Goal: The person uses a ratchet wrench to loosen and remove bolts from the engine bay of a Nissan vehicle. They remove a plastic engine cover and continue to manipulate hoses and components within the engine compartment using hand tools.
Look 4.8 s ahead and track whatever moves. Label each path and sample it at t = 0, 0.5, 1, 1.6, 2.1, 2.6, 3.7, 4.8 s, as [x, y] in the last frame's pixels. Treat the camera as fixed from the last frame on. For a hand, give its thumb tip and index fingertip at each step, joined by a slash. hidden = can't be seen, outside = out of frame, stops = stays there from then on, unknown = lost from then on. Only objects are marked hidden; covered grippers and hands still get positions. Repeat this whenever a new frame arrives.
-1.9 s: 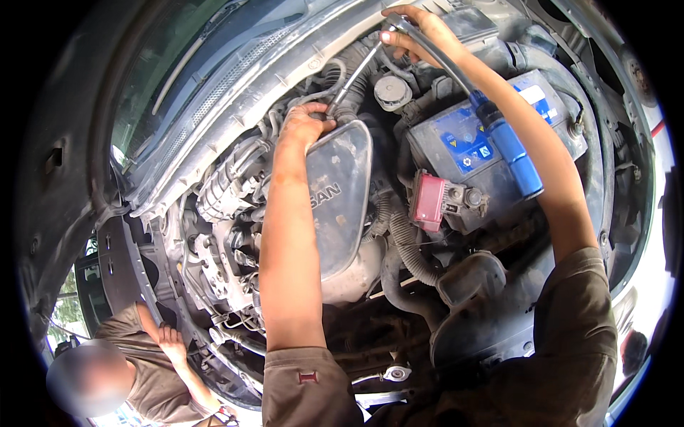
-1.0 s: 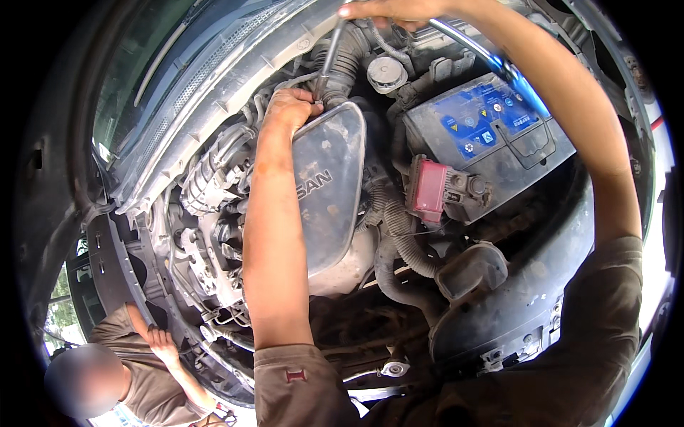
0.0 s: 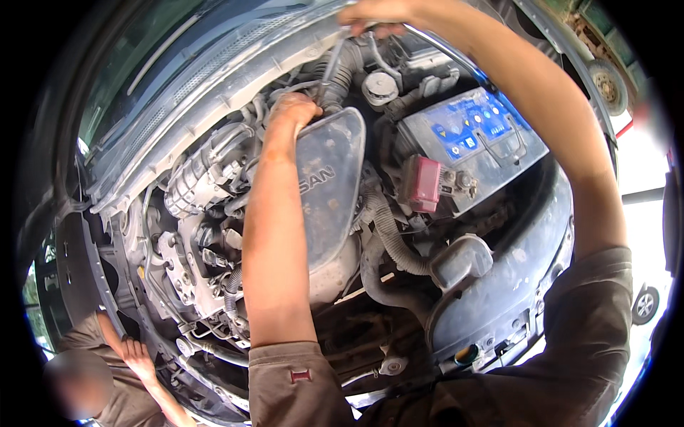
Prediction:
blue-handled ratchet wrench with extension: [468, 64] [535, 47] [624, 213] [601, 249] outside outside outside outside
left hand: [326, 109]/[318, 104] [318, 114]/[312, 111] [317, 108]/[315, 104] [322, 101]/[314, 97] outside/[383, 412] outside/[302, 426] outside [359, 309]/[339, 291]
right hand: [340, 22]/[351, 32] outside [601, 161]/[593, 157] [590, 180]/[574, 152] [470, 340]/[470, 338] [360, 423]/[368, 409] [377, 416]/[378, 402] [525, 364]/[511, 341]

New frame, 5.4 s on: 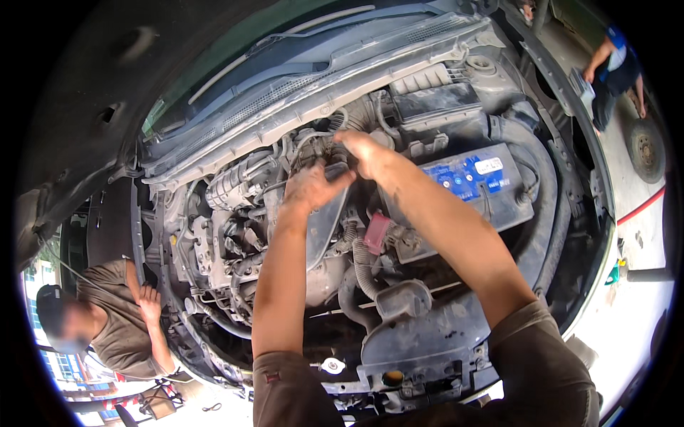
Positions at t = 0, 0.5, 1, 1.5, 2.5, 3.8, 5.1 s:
Nissan plastic engine cover: [323, 219] [297, 215] [299, 217] [307, 209] [312, 212] [319, 212] [295, 217]
left hand: [348, 171]/[320, 158] [353, 195]/[327, 164] [353, 197]/[330, 171] [351, 207]/[331, 173] [349, 211]/[330, 171] [298, 175]/[270, 177] [327, 111]/[297, 78]
right hand: [332, 137]/[332, 145] [328, 165]/[327, 173] [327, 167]/[326, 173] [330, 172]/[329, 178] [328, 173]/[330, 182] [325, 145]/[332, 154] [429, 172]/[412, 143]

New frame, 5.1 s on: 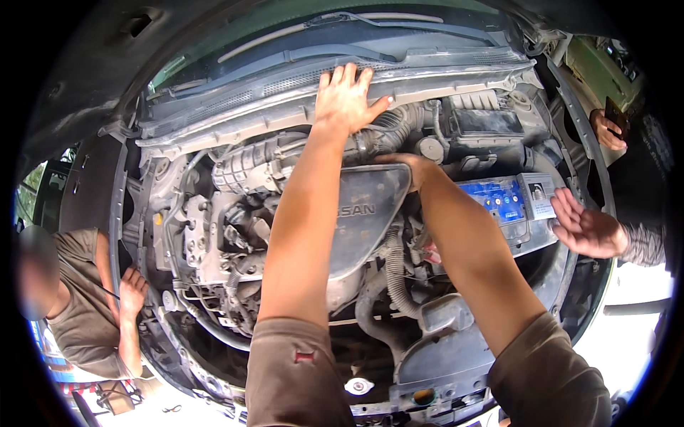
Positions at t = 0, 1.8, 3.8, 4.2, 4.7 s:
Nissan plastic engine cover: [358, 213] [339, 230] stops
left hand: [381, 108]/[358, 66] [166, 422]/[160, 408] [160, 371]/[164, 384] stops
right hand: [498, 187]/[463, 159] [476, 381]/[497, 362] [474, 370]/[501, 357] [476, 372]/[502, 359] [467, 371]/[495, 359]

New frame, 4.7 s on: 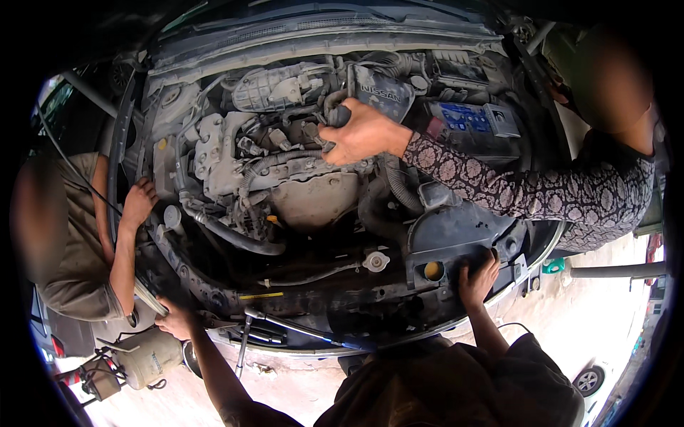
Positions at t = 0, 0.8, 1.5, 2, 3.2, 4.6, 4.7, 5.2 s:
blue-handled ratchet wrench with extension: [305, 331] [305, 331] [305, 331] [305, 331] [305, 331] [305, 331] [305, 331] [298, 307]
Nissan plastic engine cover: [379, 96] [379, 96] [379, 96] [421, 72] [417, 61] [423, 68] stops
left hand: [159, 293]/[160, 316] [163, 289]/[162, 311] [160, 295]/[158, 318] [170, 281]/[148, 296] [425, 101]/[387, 87] [226, 326]/[225, 304] [237, 354]/[228, 339] [242, 346]/[234, 346]
right hand: [465, 262]/[487, 249] [450, 69]/[442, 57] [448, 182]/[465, 161] [424, 98]/[448, 78] [421, 88]/[459, 31] [419, 226]/[421, 222] [395, 276]/[394, 271] [323, 330]/[322, 307]

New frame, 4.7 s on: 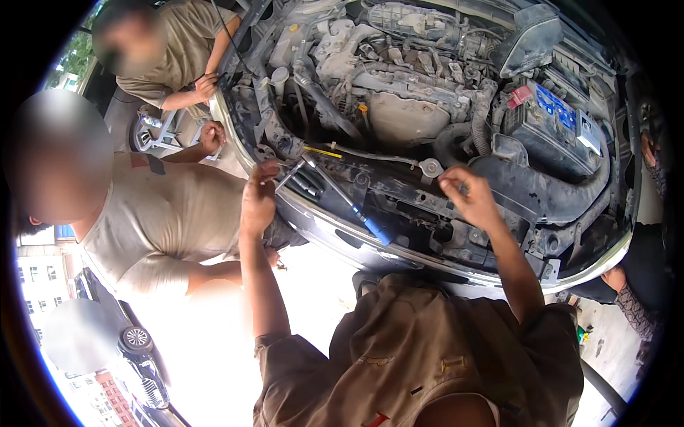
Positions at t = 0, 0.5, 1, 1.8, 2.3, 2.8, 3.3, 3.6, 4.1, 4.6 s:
blue-handled ratchet wrench with extension: [344, 196] [348, 185] [366, 237] [413, 246] [385, 125] outside [403, 46] [390, 58] [427, 42] [427, 34]
left hand: [275, 178]/[277, 163] [281, 195]/[274, 194] [298, 215]/[300, 218] [338, 210]/[334, 202] [337, 76]/[341, 75] [358, 25]/[363, 25] [365, 31]/[369, 30] [367, 33]/[368, 30] stops
right hand: [443, 183]/[444, 181] [357, 211]/[368, 193] [362, 252]/[359, 257] [410, 232]/[388, 245] [325, 49]/[331, 76] [329, 1]/outside [335, 4]/[350, 4] [336, 5]/[347, 10] [348, 4]/outside [352, 9]/outside

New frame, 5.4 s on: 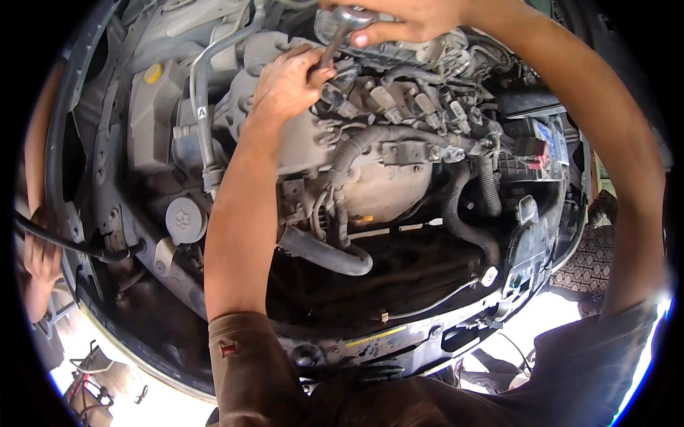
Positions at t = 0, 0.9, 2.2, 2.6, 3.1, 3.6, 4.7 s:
blue-handled ratchet wrench with extension: [358, 17] [457, 39] [443, 124] [482, 126] [405, 47] [516, 87] [518, 149]
left hand: [326, 69]/[321, 61] [332, 60]/[324, 57] [385, 65]/[381, 58] [390, 65]/[389, 61] [393, 68]/[384, 55] [393, 73]/[387, 61] [425, 79]/[425, 67]
right hand: [344, 44]/[320, 8] [324, 15]/outside [400, 5]/[402, 16] [414, 23]/[424, 37] [430, 30]/[423, 4] [395, 31]/[403, 25] [462, 36]/[457, 43]

